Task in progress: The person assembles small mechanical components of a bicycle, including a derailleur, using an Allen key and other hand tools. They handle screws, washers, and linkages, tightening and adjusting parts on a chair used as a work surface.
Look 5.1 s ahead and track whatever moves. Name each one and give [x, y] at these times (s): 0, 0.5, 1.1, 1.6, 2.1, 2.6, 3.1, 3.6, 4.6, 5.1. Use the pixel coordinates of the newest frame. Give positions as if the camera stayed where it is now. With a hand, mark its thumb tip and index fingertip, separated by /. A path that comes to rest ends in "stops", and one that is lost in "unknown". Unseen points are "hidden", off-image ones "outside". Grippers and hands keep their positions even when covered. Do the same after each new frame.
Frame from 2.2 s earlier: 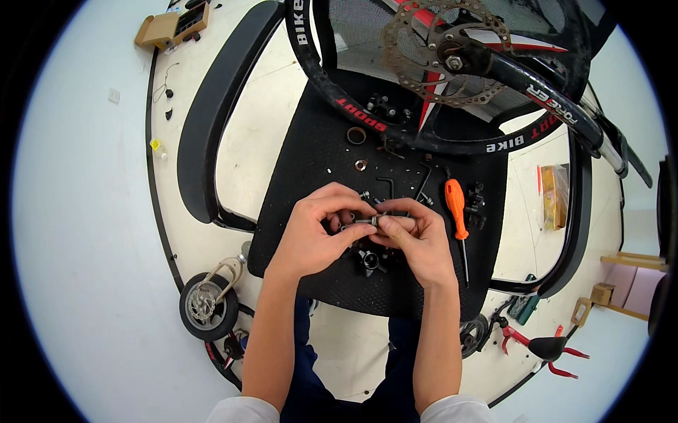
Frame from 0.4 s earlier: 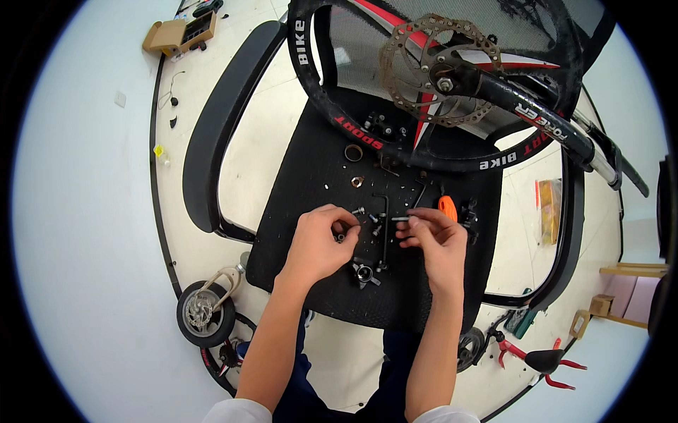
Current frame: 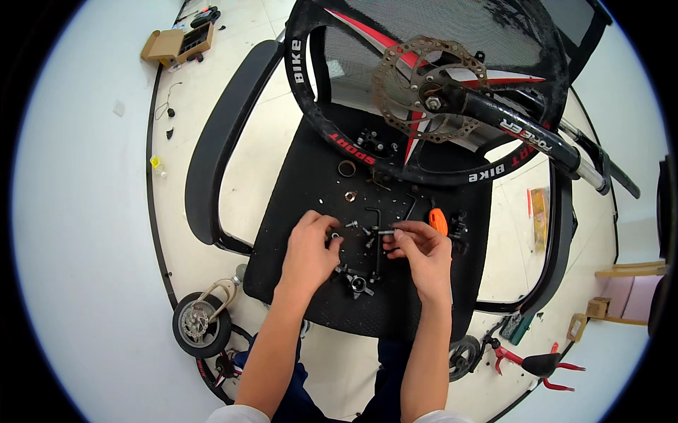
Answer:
silver bolt: [388, 233] [374, 238] [370, 239] [368, 231] [372, 237] [370, 238] [381, 232] [365, 246] [370, 244] [367, 249]
black brake caliper: [358, 284] [358, 284] [358, 284] [358, 284] [358, 284] [358, 284] [358, 284] [360, 268] [370, 265] [366, 268]
small metal washers: [335, 235] hidden hidden hidden hidden [333, 256] stops
left hand: [341, 239]/[338, 229] [360, 240]/[360, 237] [355, 241]/[354, 233] [353, 234]/[355, 224] [362, 240]/[360, 229] [361, 249]/[363, 234] [338, 273]/[343, 250] [343, 261]/[344, 252] [365, 255]/[361, 248] [354, 254]/[352, 248]
right hand: [397, 233]/[393, 225] [385, 239]/[378, 231] [379, 243]/[374, 234] [375, 239]/[370, 231] [376, 241]/[371, 233] [373, 239]/[365, 233] [388, 234]/[386, 222] [371, 248]/[368, 237] [374, 245]/[374, 243] [366, 256]/[364, 244]

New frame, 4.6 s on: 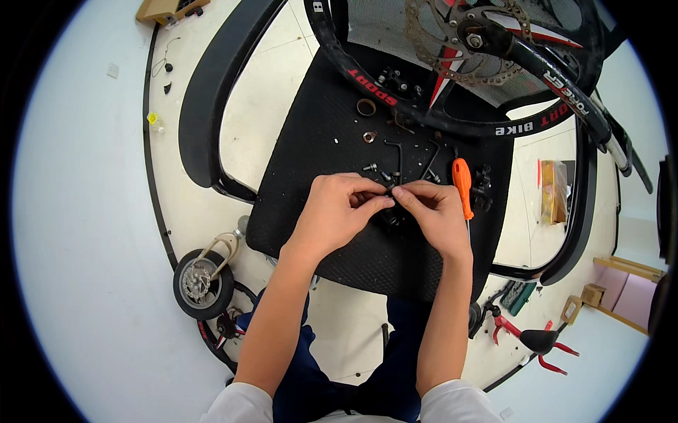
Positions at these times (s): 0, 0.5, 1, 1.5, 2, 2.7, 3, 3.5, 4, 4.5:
black brake caliper: [392, 215] [388, 217] [385, 217] [395, 216] [392, 211] [394, 206] [399, 200] [388, 199] [302, 257] [328, 336]
left hand: [385, 203]/[381, 195] [374, 201]/[372, 195] [358, 212]/[356, 202] [367, 212]/[367, 199] [368, 197]/[370, 186] [376, 193]/[377, 182] [345, 188]/[346, 180] [352, 200]/[344, 194] [342, 200]/[335, 196] [350, 200]/[343, 197]
right hand: [395, 193]/[395, 191] [387, 204]/[384, 191] [383, 200]/[383, 189] [396, 201]/[394, 188] [393, 198]/[391, 183] [399, 194]/[395, 180] [403, 191]/[402, 178] [398, 189]/[398, 178] [307, 356]/[306, 358] [410, 386]/[399, 398]

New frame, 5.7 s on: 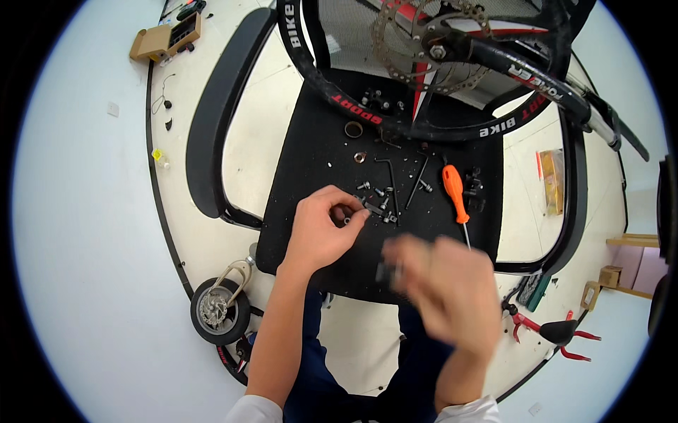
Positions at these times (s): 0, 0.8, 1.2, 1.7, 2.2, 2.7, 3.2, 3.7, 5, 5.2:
silver bolt: hidden [388, 208] [384, 197] [387, 198] [385, 196] [383, 204] [376, 207] [363, 214] [386, 196] [380, 201]
black brake caliper: [389, 273] [383, 228] [386, 218] [388, 219] [385, 222] [384, 226] [377, 232] [372, 233] [393, 218] [381, 224]
left hand: [359, 214]/[354, 212] [370, 217]/[370, 212] [372, 201]/[373, 194] [375, 207]/[382, 191] [373, 203]/[376, 188] [371, 211]/[371, 202] [361, 214]/[360, 207] [357, 223]/[350, 218] [466, 334]/[466, 327] [374, 316]/[367, 306]
right hand: [402, 277]/[395, 258] [389, 213]/[382, 200] [392, 203]/[386, 194] [390, 201]/[383, 195] [381, 203]/[376, 194] [380, 209]/[377, 198] [376, 218]/[373, 199] [372, 219]/[368, 204] [381, 210]/[378, 199] [390, 207]/[388, 197]

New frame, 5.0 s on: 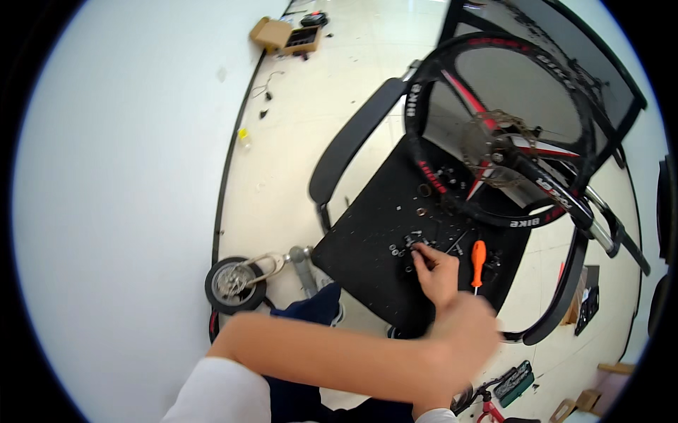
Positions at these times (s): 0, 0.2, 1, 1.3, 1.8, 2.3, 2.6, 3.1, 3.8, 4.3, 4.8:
silver bolt: [411, 246] [405, 248] [410, 247] [403, 246] [417, 249] [430, 252] [423, 252] [409, 254] [411, 256] [408, 260] [419, 259]
black brake caliper: [410, 264] [400, 266] [404, 268] [399, 266] [388, 265] [424, 271] [415, 263] [404, 270] [406, 269] [405, 273] [413, 270]
left hand: [441, 354]/[442, 348] [372, 330]/[369, 321] [413, 367]/[415, 360] [400, 381]/[402, 374] [400, 393]/[402, 387] [431, 398]/[431, 393] [394, 279]/[386, 275] [387, 248]/[386, 239] [397, 258]/[402, 248] [395, 261]/[401, 253] [407, 259]/[413, 251]
right hand: [404, 255]/[404, 247] [411, 255]/[412, 248] [414, 255]/[416, 246] [408, 254]/[409, 246] [419, 254]/[423, 245] [439, 258]/[437, 250] [425, 257]/[426, 251] [414, 260]/[415, 253] [410, 260]/[411, 251] [409, 265]/[412, 254] [419, 265]/[422, 258]

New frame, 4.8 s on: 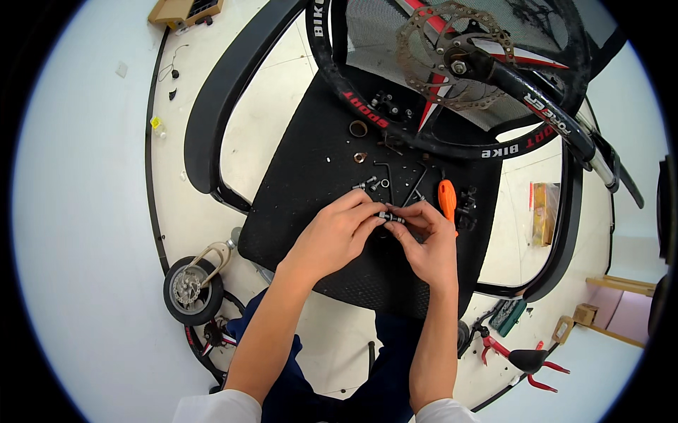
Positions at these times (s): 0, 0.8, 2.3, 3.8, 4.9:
black caliper mounting bracket: [371, 216] [381, 209] hidden [396, 208] hidden
left hand: [377, 220]/[382, 208] [377, 216]/[378, 204] [379, 208]/[379, 200] [391, 215]/[395, 205] [390, 225]/[393, 211]
right hand: [393, 225]/[396, 215] [400, 210]/[397, 205] [395, 216]/[397, 214] [405, 223]/[402, 219] [404, 220]/[400, 229]

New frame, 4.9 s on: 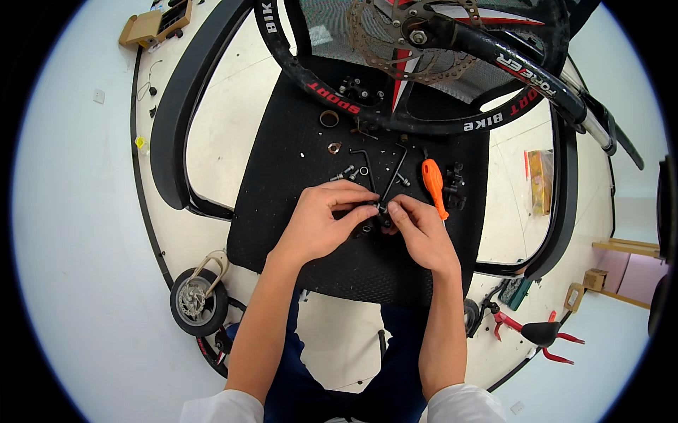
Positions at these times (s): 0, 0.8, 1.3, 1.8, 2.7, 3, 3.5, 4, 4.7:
silver bolt: [381, 208] [375, 212] [373, 203] [364, 204] [367, 200] [371, 200] [375, 201] [369, 195] [371, 194]
black brake caliper: [371, 223] [369, 225] [365, 219] [357, 227] [358, 217] stops
left hand: [373, 214]/[375, 199] [366, 219]/[368, 204] [364, 211]/[367, 198] [365, 210]/[362, 199] [349, 201]/[355, 192] [353, 198]/[359, 190] [358, 197]/[363, 190] stops
right hand: [389, 207]/[387, 216] [386, 217]/[380, 208] [383, 205]/[380, 209] [376, 201]/[373, 208] [378, 192]/[374, 207] [378, 196]/[373, 206] [382, 195]/[377, 205] [381, 192]/[378, 198] [375, 188]/[374, 201]

